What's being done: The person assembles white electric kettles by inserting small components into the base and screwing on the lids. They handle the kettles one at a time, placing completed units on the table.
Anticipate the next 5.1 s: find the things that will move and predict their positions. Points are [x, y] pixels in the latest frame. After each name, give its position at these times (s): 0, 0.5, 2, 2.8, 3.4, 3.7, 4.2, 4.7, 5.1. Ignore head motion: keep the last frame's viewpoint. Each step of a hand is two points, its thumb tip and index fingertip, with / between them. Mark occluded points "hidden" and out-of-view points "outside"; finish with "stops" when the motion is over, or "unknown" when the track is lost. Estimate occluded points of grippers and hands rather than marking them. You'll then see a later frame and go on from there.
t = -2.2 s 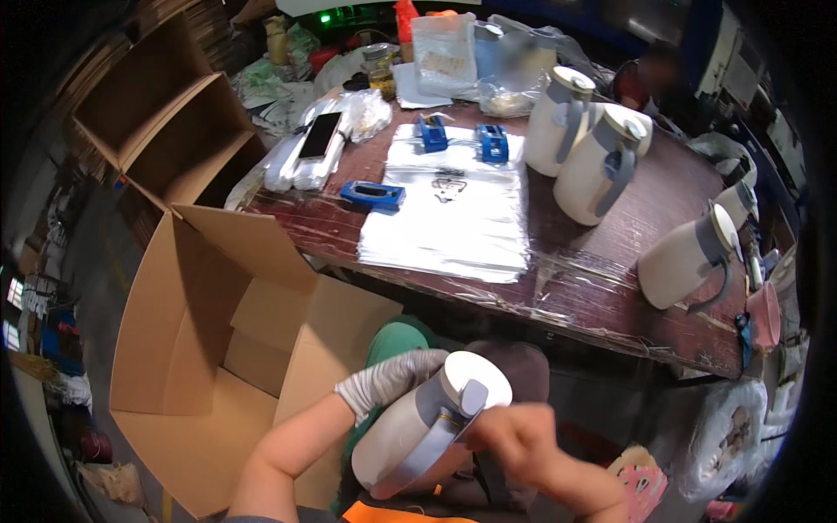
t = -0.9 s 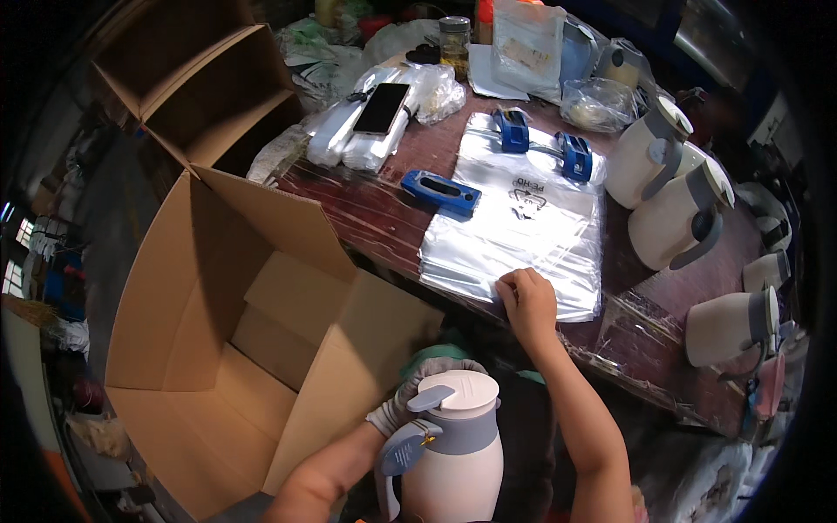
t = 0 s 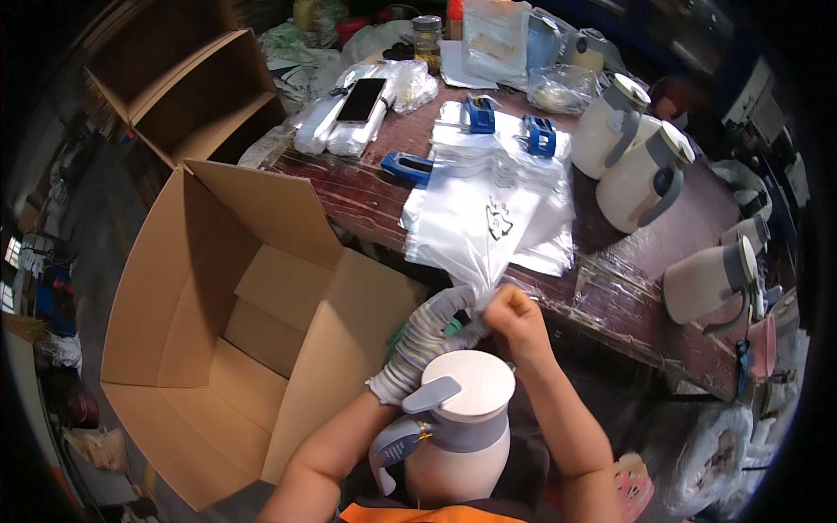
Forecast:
white kettle with grey handle: [458, 431] [458, 431] [266, 305] [305, 273] stops
white kettle with grey handle: [706, 281] [706, 281] [706, 281] [698, 306] [448, 432] [417, 412] [418, 410] [425, 411] [425, 413]
clear plastic bag: [481, 229] [489, 293] [248, 291] [303, 271] stops
left hand: [481, 326]/[474, 293] [449, 350]/[451, 342] [225, 307]/[223, 301] [319, 323]/[316, 327] [463, 343]/[483, 368] [415, 334]/[427, 349] [411, 337]/[436, 343] [419, 345]/[443, 342] [417, 350]/[441, 337]
right hand: [486, 309]/[490, 312] [575, 338]/[560, 346] [543, 440]/[541, 437] [698, 315]/[691, 316] [504, 279]/[511, 251] [501, 314]/[515, 312] [492, 241]/[500, 245] [493, 240]/[499, 229] [496, 251]/[502, 253]

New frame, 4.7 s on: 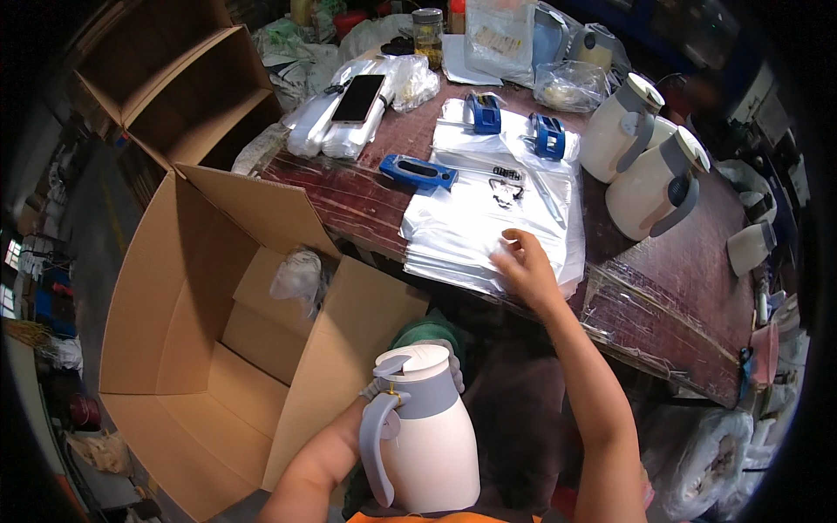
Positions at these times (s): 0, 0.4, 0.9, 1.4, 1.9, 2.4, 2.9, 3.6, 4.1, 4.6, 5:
white kettle with grey handle: [426, 431] [426, 434] [457, 459] [457, 459] [457, 459] [457, 459] [459, 448] [320, 359] [267, 260] stops
white kettle with grey handle: [653, 186] [653, 186] [653, 186] [653, 186] [653, 186] [653, 186] [653, 186] [653, 186] [653, 186] [653, 213] [470, 459]
clear plastic bag: [497, 225] [494, 234] [489, 251] [496, 287] [503, 297] [430, 332] [438, 408] [307, 340] [264, 262] stops
left hand: [420, 365]/[446, 361] [418, 370]/[444, 357] [470, 355]/[463, 324] [489, 393]/[487, 365] [437, 359]/[455, 357] [403, 441]/[401, 422] [388, 503]/[394, 492] [264, 337]/[270, 305] [287, 275]/[282, 275] [268, 326]/[269, 319] [467, 340]/[491, 342]
right hand: [499, 250]/[505, 237] [502, 261]/[508, 263] [481, 323]/[485, 332] [510, 362]/[500, 351] [541, 352]/[530, 363] [506, 439]/[503, 436] [496, 506]/[498, 500] [459, 494]/[455, 493] [586, 381]/[593, 363] [666, 241]/[663, 238] [533, 444]/[526, 439]

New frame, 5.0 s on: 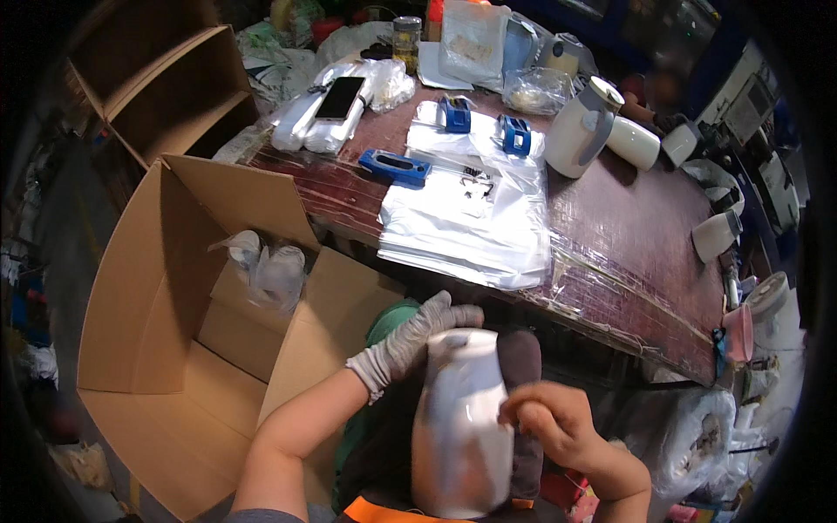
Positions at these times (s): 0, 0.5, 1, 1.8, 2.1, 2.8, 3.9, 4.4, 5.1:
white kettle with grey handle: [462, 425] [426, 421] [430, 417] [436, 420] [455, 433] [455, 433] [207, 291] [202, 234] [211, 244]
white kettle with grey handle: [581, 128] [581, 128] [581, 128] [581, 128] [581, 128] [581, 128] [581, 128] [581, 128] [602, 226]
clear plastic bag: hidden [468, 220] [469, 224] [469, 222] [469, 232] [443, 309] [198, 289] [198, 236] [207, 245]
left hand: [449, 312]/[470, 318] [377, 305]/[416, 326] [396, 312]/[423, 326] [424, 327]/[435, 324] [464, 324]/[450, 292] [412, 371]/[412, 356] [177, 292]/[177, 297] [220, 246]/[225, 245] [270, 263]/[289, 264]
right hand: [523, 399]/[514, 397] [440, 274]/[462, 249] [455, 251]/[470, 257] [481, 241]/[485, 246] [464, 298]/[471, 300] [521, 354]/[510, 364] [494, 451]/[491, 452] [553, 369]/[559, 354] [622, 220]/[619, 203]

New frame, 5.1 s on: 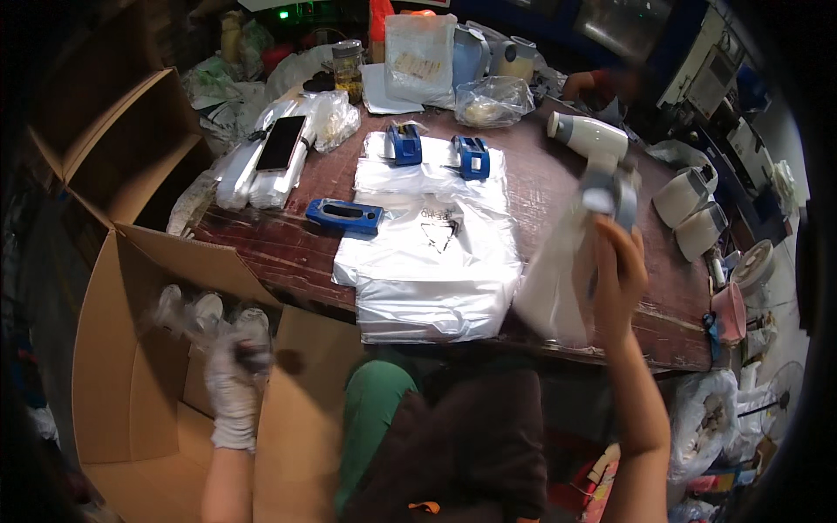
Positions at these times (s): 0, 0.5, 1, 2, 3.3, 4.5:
white kettle with grey handle: [575, 255] [417, 486] [403, 476] [403, 475] [431, 500] [417, 466]
clear plastic bag: hidden [436, 276] [435, 267] [437, 270] [419, 334] [409, 463]
left hand: [228, 343]/[248, 339] [401, 399]/[429, 411] [377, 388]/[398, 398] [367, 389]/[390, 394] [389, 428]/[410, 405] outside
right hand: [599, 245]/[593, 226] [432, 356]/[444, 326] [435, 311]/[439, 305] [447, 308]/[450, 307] [503, 370]/[496, 394] outside

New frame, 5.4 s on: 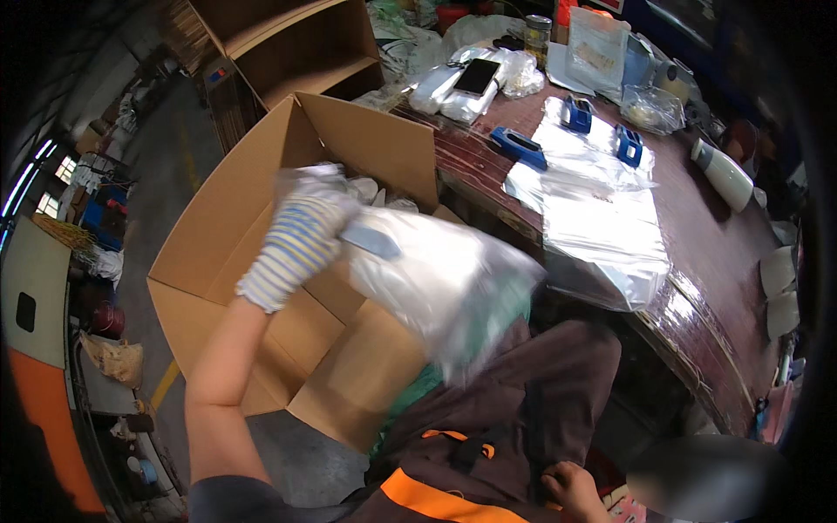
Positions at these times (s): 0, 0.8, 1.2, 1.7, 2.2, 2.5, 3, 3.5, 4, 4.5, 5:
white kettle with grey handle: [405, 261] [345, 289] [342, 288] [342, 295] [347, 278] [342, 278] hidden hidden hidden hidden hidden
clear plastic bag: [418, 275] [342, 284] [340, 283] [341, 286] [343, 272] [343, 274] hidden hidden hidden hidden hidden
left hand: [338, 230]/[357, 213] [370, 272]/[369, 268] [386, 284]/[382, 280] [378, 278]/[376, 271] [384, 255]/[375, 251] [387, 260]/[379, 251] [540, 256]/[552, 243] [705, 352]/[721, 340] [708, 361]/[716, 353] [730, 386]/[737, 367] [733, 386]/[737, 362]
right hand: [546, 479]/[548, 475] [549, 452]/[548, 463] [549, 451]/[547, 465] [549, 453]/[549, 466] [543, 451]/[545, 466] [540, 449]/[539, 468] [553, 465]/[540, 477] [660, 448]/[656, 444] [745, 399]/[748, 399] [744, 409]/[745, 412] [748, 392]/[746, 393]

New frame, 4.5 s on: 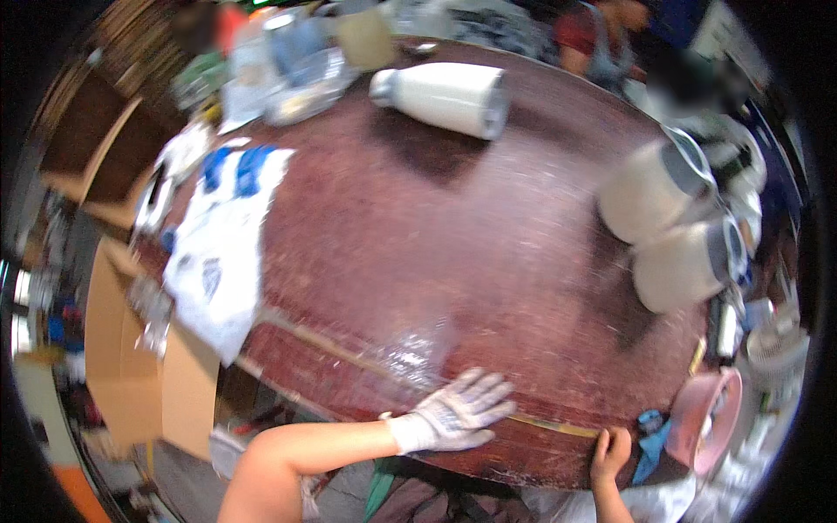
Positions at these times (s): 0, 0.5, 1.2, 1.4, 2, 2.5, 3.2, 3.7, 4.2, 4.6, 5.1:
white kettle with grey handle: [687, 264] [687, 264] [684, 276] [682, 303] outside outside outside [505, 521] outside outside outside
white kettle lid with grey lever: hidden hidden hidden hidden hidden outside outside outside outside outside [567, 519]
left hand: [491, 433]/[512, 402] [531, 421]/[531, 385] [532, 460]/[543, 428] [526, 454]/[539, 429] outside outside outside [530, 520]/[539, 503] [529, 517]/[539, 506] outside outside
right hand: [606, 432]/[609, 436] [599, 415]/[602, 412] [715, 250]/[729, 244] [706, 300]/[718, 297] outside outside outside outside outside outside [705, 437]/[715, 424]

